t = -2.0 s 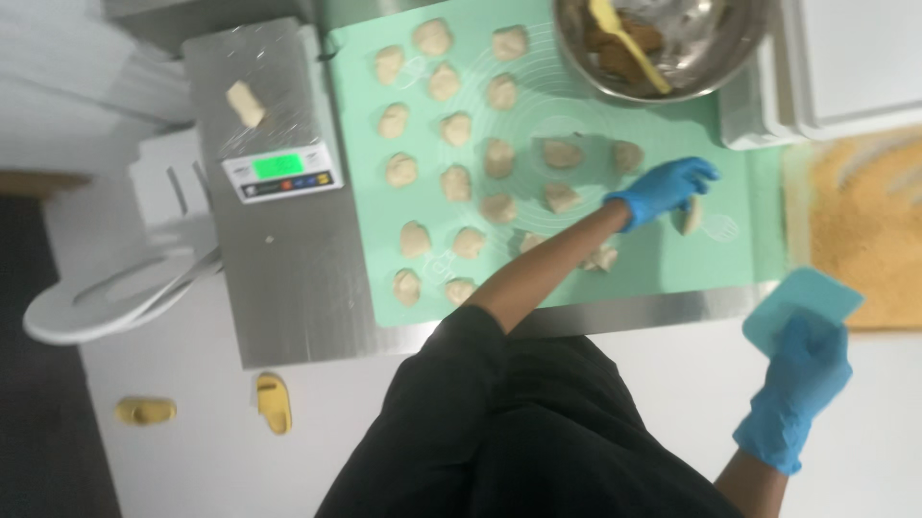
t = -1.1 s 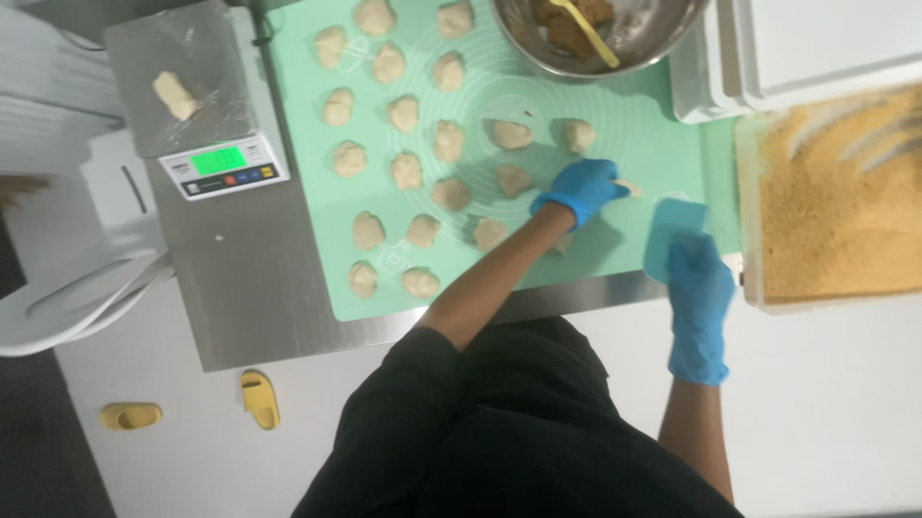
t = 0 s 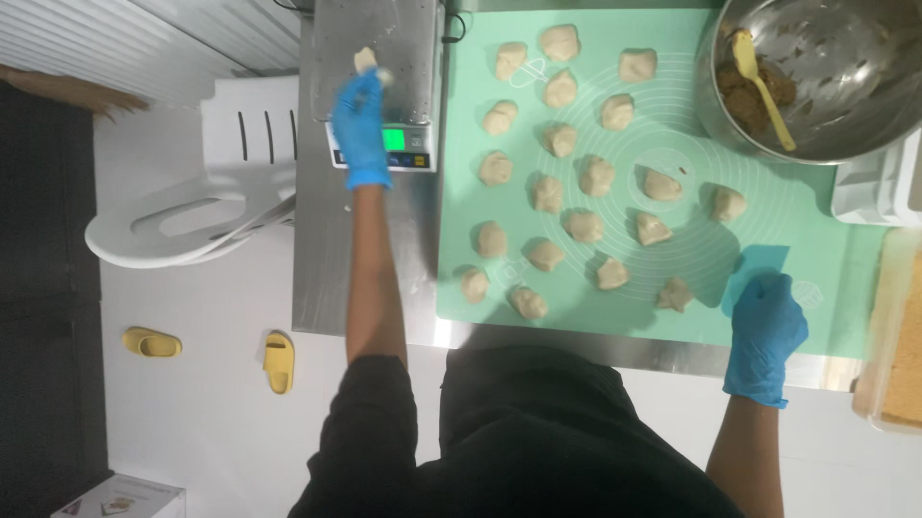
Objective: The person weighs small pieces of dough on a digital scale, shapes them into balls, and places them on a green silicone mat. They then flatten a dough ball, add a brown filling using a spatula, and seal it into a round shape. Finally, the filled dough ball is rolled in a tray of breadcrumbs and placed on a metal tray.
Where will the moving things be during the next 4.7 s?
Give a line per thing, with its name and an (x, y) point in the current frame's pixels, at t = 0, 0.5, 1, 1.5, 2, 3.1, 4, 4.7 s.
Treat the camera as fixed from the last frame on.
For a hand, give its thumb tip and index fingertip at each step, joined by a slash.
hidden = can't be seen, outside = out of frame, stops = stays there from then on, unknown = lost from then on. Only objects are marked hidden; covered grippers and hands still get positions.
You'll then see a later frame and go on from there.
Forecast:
blue plastic dough scraper: (755, 278) (764, 283) (750, 243) (391, 80) (334, 70) (392, 251) (378, 147) (389, 279)
larger piece of dough: (366, 62) (366, 62) (366, 62) (355, 71) hidden (323, 64) (333, 55) (338, 63)
tiny scrap of dough: (383, 76) (334, 140) (336, 195) hidden hidden hidden (352, 215) (384, 225)
left hand: (378, 82)/(374, 70) (336, 152)/(327, 129) (329, 186)/(333, 173) (367, 94)/(344, 90) (371, 94)/(362, 94) (389, 209)/(401, 201) (344, 201)/(351, 193) (389, 228)/(397, 213)
right hand: (760, 283)/(765, 295) (768, 291)/(771, 298) (753, 264)/(769, 238) (422, 94)/(402, 51) (371, 82)/(336, 51) (371, 219)/(363, 204) (365, 92)/(339, 54) (377, 233)/(363, 209)

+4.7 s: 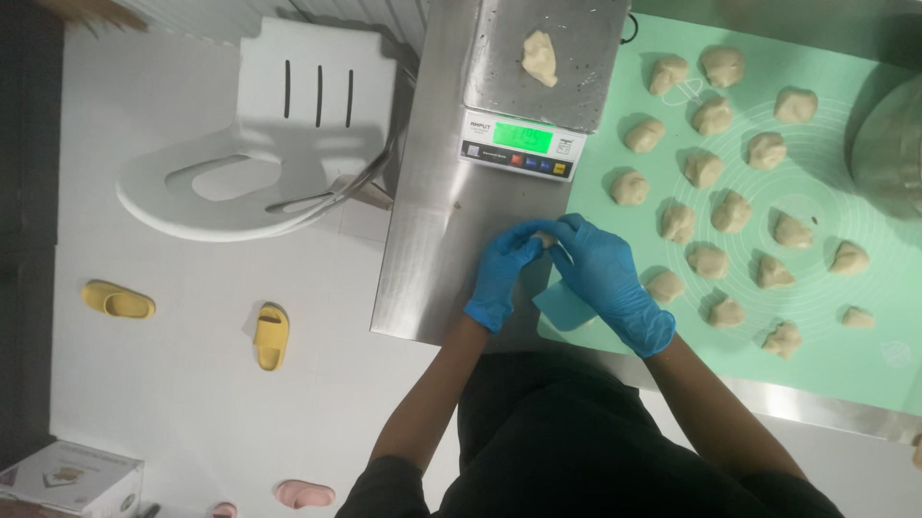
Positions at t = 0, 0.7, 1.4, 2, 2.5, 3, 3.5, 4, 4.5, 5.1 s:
blue plastic dough scraper: (565, 304) (614, 322) (634, 178) (533, 80) (622, 269) (714, 367) (808, 436) (856, 460) (847, 354) (808, 419)
larger piece of dough: (539, 58) (539, 58) (543, 63) (537, 63) (532, 64) (532, 64) (542, 36) (729, 232) (913, 273) (842, 310)
smaller piece of dough: (857, 318) (857, 318) (857, 318) (857, 318) (857, 318) (857, 318) (857, 318) (857, 318) (818, 324) (772, 330)
tiny scrap of dough: (545, 239) (600, 181) (665, 113) hidden hidden (685, 314) (789, 355) (853, 411) hidden hidden
left hand: (538, 240)/(543, 224) (541, 189)/(547, 171) (545, 90)/(533, 89) (535, 121)/(525, 124) (577, 227)/(571, 214) (440, 69)/(444, 48) (553, 59)/(562, 6) (731, 224)/(744, 222) outside (782, 332)/(783, 311)
right hand: (550, 251)/(541, 223) (593, 263)/(598, 254) (638, 117)/(654, 100) (535, 13)/outside (579, 230)/(560, 221) (686, 315)/(670, 311) (815, 354)/(783, 354) (874, 404)/(848, 399) (851, 305)/(866, 296) (788, 350)/(802, 317)

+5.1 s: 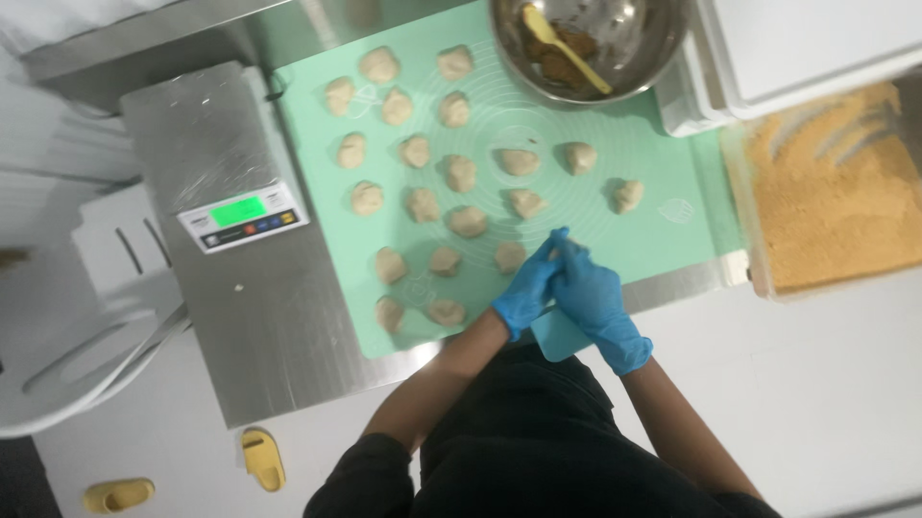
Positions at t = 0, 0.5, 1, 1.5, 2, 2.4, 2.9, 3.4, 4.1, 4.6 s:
blue plastic dough scraper: (560, 334) (544, 331) (510, 337) (423, 268) (580, 262) (692, 290) (698, 251) stops
larger piece of dough: (627, 194) (627, 194) (627, 194) (627, 194) (627, 194) (627, 194) (627, 194) (627, 194) (640, 239) (637, 243)
smaller piece of dough: (556, 256) (199, 161) (190, 148) (190, 148) (227, 150) (252, 151) (647, 267) (680, 259) (691, 188) (691, 188)
left hand: (562, 254)/(567, 232) (210, 171)/(161, 140) (274, 208)/(250, 181) (393, 290)/(407, 277) (239, 154)/(203, 121) (267, 168)/(239, 144) (634, 263)/(634, 252) (646, 253)/(640, 242) (617, 242)/(614, 233) (617, 236)/(618, 225)
right hand: (560, 271)/(556, 236) (509, 260)/(497, 255) (478, 266)/(463, 261) (415, 279)/(413, 254) (592, 273)/(589, 262) (711, 283)/(713, 263) (666, 261)/(663, 232) (685, 251)/(673, 249) (640, 244)/(659, 236) (595, 240)/(602, 194)

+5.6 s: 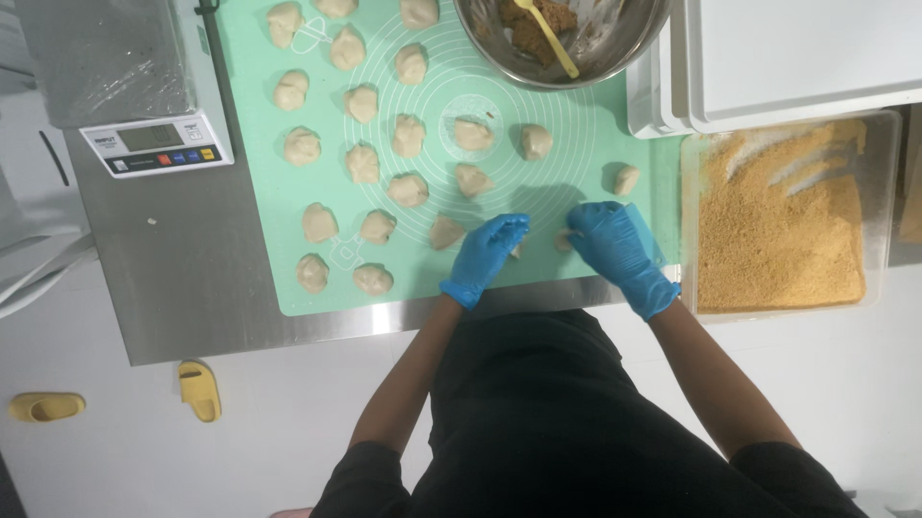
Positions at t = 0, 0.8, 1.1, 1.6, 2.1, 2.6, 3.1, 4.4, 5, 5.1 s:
yellow spatula: (547, 32) (547, 32) (547, 32) (543, 13) outside (549, 3) (543, 58) (541, 13) (576, 43) (574, 26)
larger piece of dough: (566, 239) (548, 195) (493, 200) (436, 180) (447, 159) (446, 140) (478, 98) (457, 122) (454, 110) (471, 114)
left hand: (520, 232)/(524, 222) (528, 215)/(533, 198) (494, 201)/(484, 163) (436, 184)/(429, 160) (431, 157)/(440, 139) (426, 143)/(436, 123) (447, 110)/(467, 88) (418, 138)/(444, 110) (424, 116)/(442, 92) (452, 120)/(462, 92)
right hand: (576, 237)/(581, 229) (555, 199)/(552, 188) (507, 208)/(491, 183) (567, 26)/(572, 9) outside (552, 10)/(557, 0) (582, 97)/(573, 72) (575, 36)/(565, 17) (612, 59)/(607, 42) (608, 28)/(599, 12)

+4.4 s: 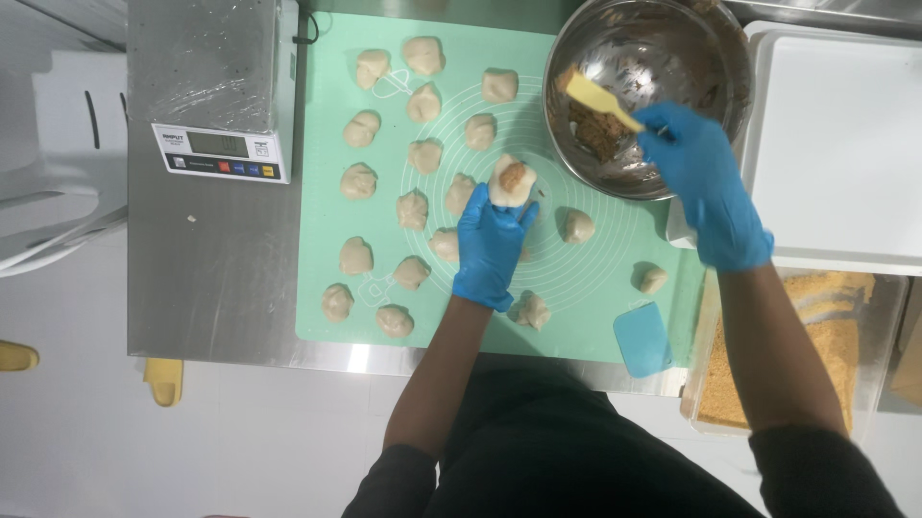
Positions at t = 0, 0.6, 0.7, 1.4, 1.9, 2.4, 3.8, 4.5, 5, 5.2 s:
yellow spatula: (619, 112) (647, 148) (646, 131) stops
larger piece of dough: (511, 181) (515, 173) (530, 182) (537, 214) (558, 220) (572, 253) (575, 277) (589, 257) (565, 285) (576, 272)
left hand: (481, 192)/(508, 171) (496, 178)/(513, 157) (522, 189)/(533, 163) (516, 214)/(528, 192) (546, 229)/(560, 200) (567, 250)/(568, 227) (560, 288)/(576, 262) (561, 257)/(580, 243) (549, 281)/(565, 275) (543, 273)/(571, 258)
right hand: (647, 141)/(640, 122) (677, 170)/(675, 154) (677, 142)/(671, 125) (564, 202)/(552, 196) (574, 260)/(561, 230) (597, 280)/(605, 260) (577, 296)/(592, 269) (588, 276)/(601, 251) (572, 297)/(576, 275) (582, 289)/(590, 264)

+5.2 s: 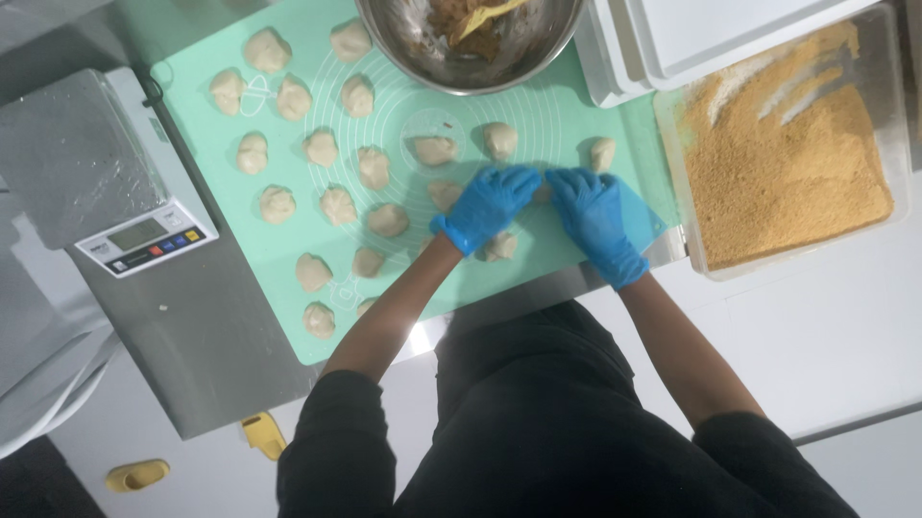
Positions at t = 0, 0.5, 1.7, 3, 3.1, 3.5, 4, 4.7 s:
larger piece of dough: (543, 190) (540, 203) (548, 181) (550, 200) (544, 202) (553, 229) (559, 226) (553, 215)
left hand: (514, 204)/(534, 178) (519, 247)/(532, 202) (532, 178)/(546, 163) (515, 192)/(543, 169) (519, 198)/(525, 165) (542, 235)/(557, 204) (549, 217)/(566, 202) (539, 205)/(554, 195)
right hand: (554, 205)/(550, 176) (533, 252)/(545, 203) (569, 192)/(567, 182) (539, 232)/(561, 197) (537, 231)/(551, 195) (573, 228)/(573, 214) (581, 219)/(576, 210) (571, 227)/(581, 217)

